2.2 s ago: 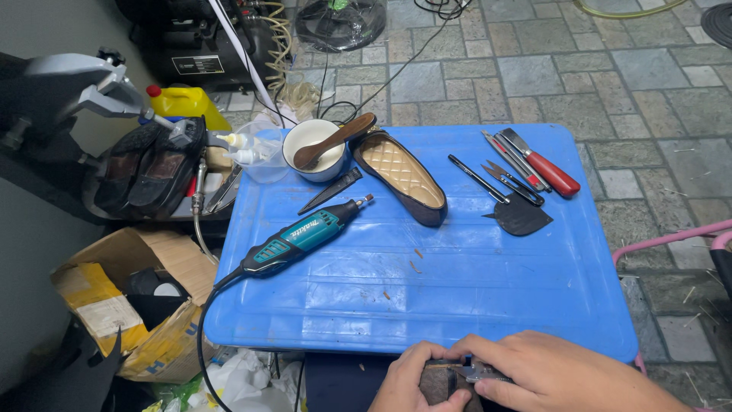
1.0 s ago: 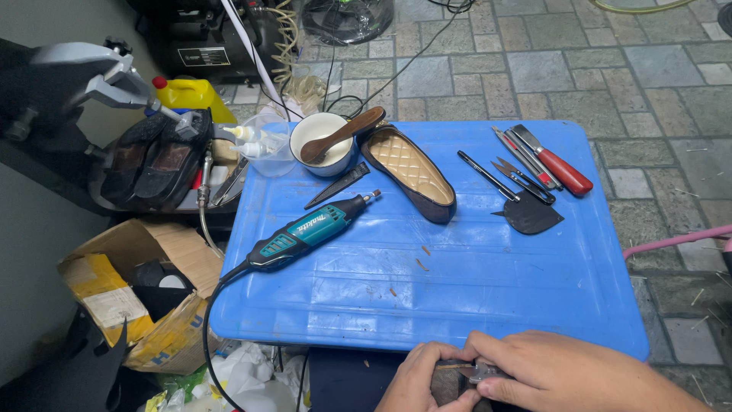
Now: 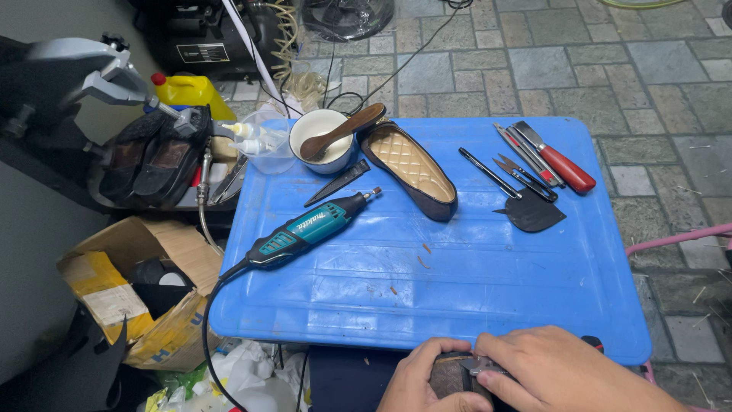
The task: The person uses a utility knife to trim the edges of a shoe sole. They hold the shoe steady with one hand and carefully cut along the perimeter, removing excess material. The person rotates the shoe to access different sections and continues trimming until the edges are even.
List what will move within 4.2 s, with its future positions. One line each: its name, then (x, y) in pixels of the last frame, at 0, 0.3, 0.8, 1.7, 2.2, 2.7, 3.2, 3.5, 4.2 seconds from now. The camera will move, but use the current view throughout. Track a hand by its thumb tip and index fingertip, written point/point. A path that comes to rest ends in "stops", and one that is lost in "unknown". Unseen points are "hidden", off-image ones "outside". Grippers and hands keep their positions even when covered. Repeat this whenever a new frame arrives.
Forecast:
black and red utility knife: (512, 362) (512, 366) (515, 359) (517, 379) (522, 374) (529, 372) (531, 375) (532, 381) (522, 372)
left hand: (485, 402)/(464, 346) (484, 396)/(463, 348) (488, 400)/(466, 346) (477, 396)/(483, 374) (481, 389)/(482, 364) (483, 387)/(478, 356) (485, 386)/(476, 355) (485, 390)/(475, 355) (485, 403)/(481, 355)
right hand: (480, 381)/(487, 367) (491, 379)/(498, 374) (486, 386)/(499, 376) (498, 400)/(497, 382) (499, 394)/(487, 375) (499, 390)/(490, 365) (500, 394)/(487, 359) (499, 400)/(489, 358) (503, 392)/(486, 374)

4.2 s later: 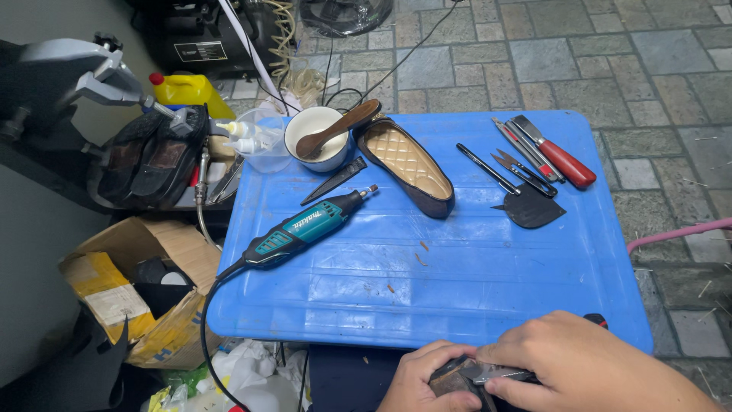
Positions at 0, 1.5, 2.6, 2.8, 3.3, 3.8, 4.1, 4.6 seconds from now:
left hand: (478, 402)/(475, 354) (471, 379)/(465, 350) (467, 394)/(474, 367) (470, 394)/(475, 368) (472, 387)/(474, 360) (469, 383)/(463, 351) (470, 382)/(462, 349) (467, 381)/(458, 347)
right hand: (495, 390)/(479, 373) (483, 392)/(477, 352) (482, 385)/(471, 376) (491, 387)/(483, 381) (489, 390)/(484, 376) (487, 382)/(475, 359) (483, 391)/(479, 349) (484, 392)/(480, 348)

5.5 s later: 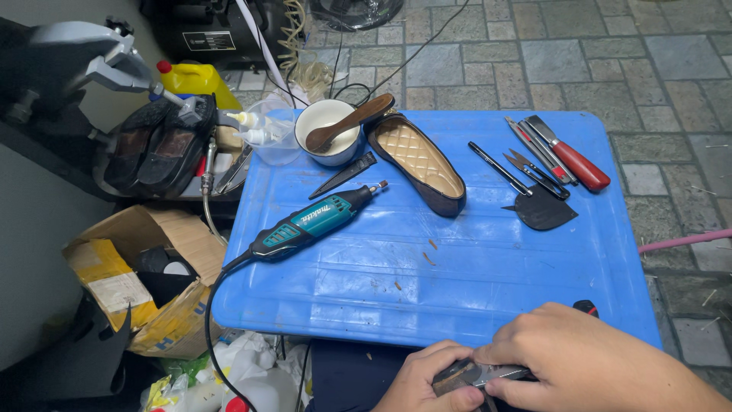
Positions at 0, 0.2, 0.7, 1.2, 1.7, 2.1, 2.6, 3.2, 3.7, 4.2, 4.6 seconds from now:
brown flat shoe with black heel strip: (462, 383) (463, 380) (461, 378) (463, 376) (463, 382) (458, 385) (460, 386) (451, 384) (443, 384) (438, 383) (431, 382)
black and red utility knife: (515, 368) (517, 361) (526, 363) (529, 373) (527, 373) (515, 370) (515, 359) (507, 349) (495, 351) (487, 356) (482, 361)
left hand: (477, 397)/(479, 362) (475, 386)/(477, 354) (476, 382)/(469, 347) (477, 380)/(468, 346) (477, 389)/(477, 354) (472, 402)/(478, 370) (469, 378)/(474, 357) (461, 381)/(462, 351) (450, 381)/(456, 352) (445, 375)/(452, 350) (436, 367)/(447, 345)
right hand: (498, 390)/(486, 382) (487, 392)/(485, 373) (488, 390)/(478, 348) (492, 392)/(493, 350) (506, 396)/(492, 355) (501, 391)/(482, 380) (487, 385)/(482, 365) (477, 382)/(465, 354) (468, 379)/(454, 346) (461, 380)/(450, 336) (452, 379)/(447, 333)

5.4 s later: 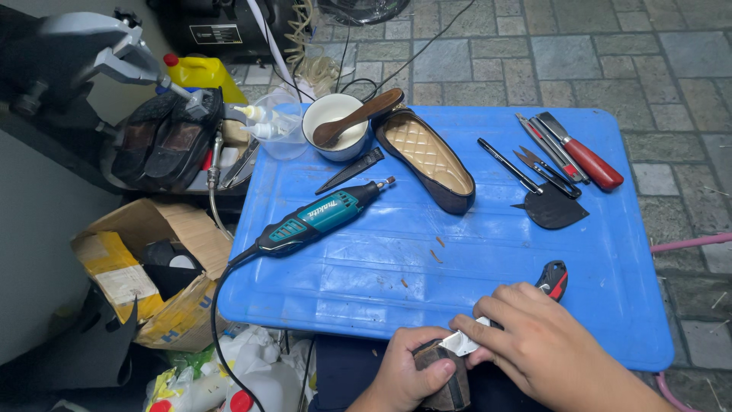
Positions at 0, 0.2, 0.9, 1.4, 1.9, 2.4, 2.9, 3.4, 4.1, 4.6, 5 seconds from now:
brown flat shoe with black heel strip: (443, 379) (443, 379) (433, 379) (437, 353) (430, 347) (434, 348) (438, 348) (437, 351) (431, 363) (437, 358) (439, 358)
black and red utility knife: (506, 316) (511, 322) (516, 341) (490, 337) (515, 339) (523, 331) (524, 335) (515, 347) (496, 357) (511, 352) (494, 342)
left hand: (449, 365)/(464, 352) (452, 366)/(463, 351) (418, 342)/(455, 352) (476, 383)/(432, 308) (454, 356)/(440, 306) (456, 358)/(444, 306) (461, 355)/(439, 303) (453, 366)/(444, 312) (452, 322)/(442, 312) (434, 308)/(435, 307) (389, 295)/(406, 302)
right hand: (476, 358)/(456, 324) (475, 360)/(462, 323) (492, 352)/(490, 310) (470, 341)/(462, 326) (486, 358)/(464, 322) (493, 361)/(464, 323) (488, 354)/(467, 312) (478, 363)/(458, 314) (468, 361)/(457, 311) (476, 370)/(478, 322) (464, 370)/(462, 323)

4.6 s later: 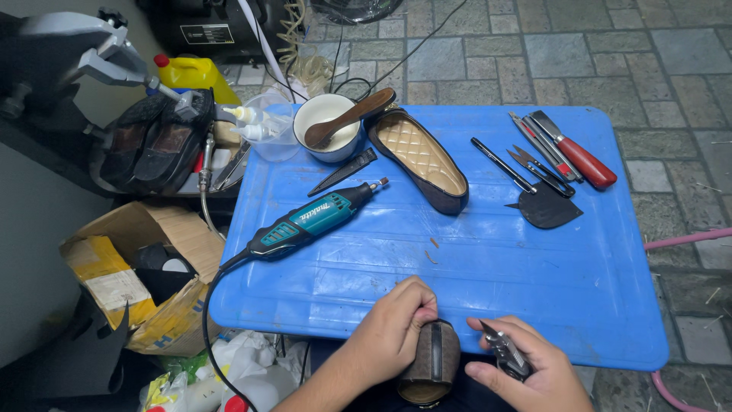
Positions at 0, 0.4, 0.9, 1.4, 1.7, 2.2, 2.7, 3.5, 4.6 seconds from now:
brown flat shoe with black heel strip: (431, 362) (434, 361) (426, 369) (432, 375) (435, 379) (429, 380) (434, 387) stops
black and red utility knife: (506, 354) (489, 343) (484, 362) (481, 375) (484, 378) (478, 381) (477, 388) (482, 392) (483, 396)
left hand: (428, 311)/(429, 309) (382, 299)/(400, 305) (442, 390)/(431, 350) (447, 389)/(434, 353) (451, 395)/(432, 355) (448, 392)/(455, 358) (454, 389)/(460, 368) (455, 397)/(462, 367) (459, 390)/(456, 368)
right hand: (471, 372)/(472, 324) (460, 373)/(457, 325) (471, 373)/(461, 334) (478, 379)/(461, 349) (477, 384)/(454, 348) (465, 390)/(459, 363) (471, 391)/(466, 368) (474, 407)/(472, 394) (469, 401)/(464, 374)

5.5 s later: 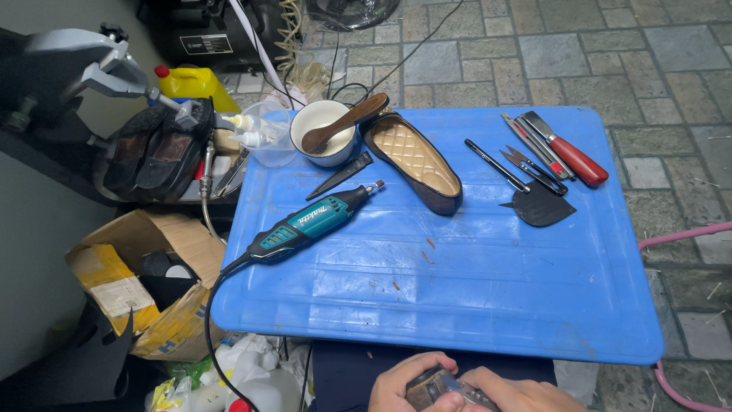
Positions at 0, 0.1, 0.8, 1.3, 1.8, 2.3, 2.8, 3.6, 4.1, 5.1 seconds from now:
black and red utility knife: (476, 397) (476, 400) (473, 398) (473, 397) (478, 386) (481, 385) (477, 388) (475, 380) stops
left hand: (456, 392)/(450, 366) (452, 399)/(451, 375) (451, 393)/(446, 368) (450, 391)/(443, 362) (448, 404)/(454, 368) (452, 393)/(459, 370) (450, 384)/(454, 370) (446, 391)/(454, 367) (449, 390)/(454, 366) (448, 377)/(449, 357)
right hand: (470, 401)/(464, 379) (472, 402)/(471, 389) (468, 403)/(459, 382) (472, 402)/(465, 379) (467, 402)/(456, 384) (472, 400)/(476, 390) (469, 396)/(469, 374) (465, 396)/(455, 378) (466, 398)/(463, 381) (459, 385)/(456, 352)

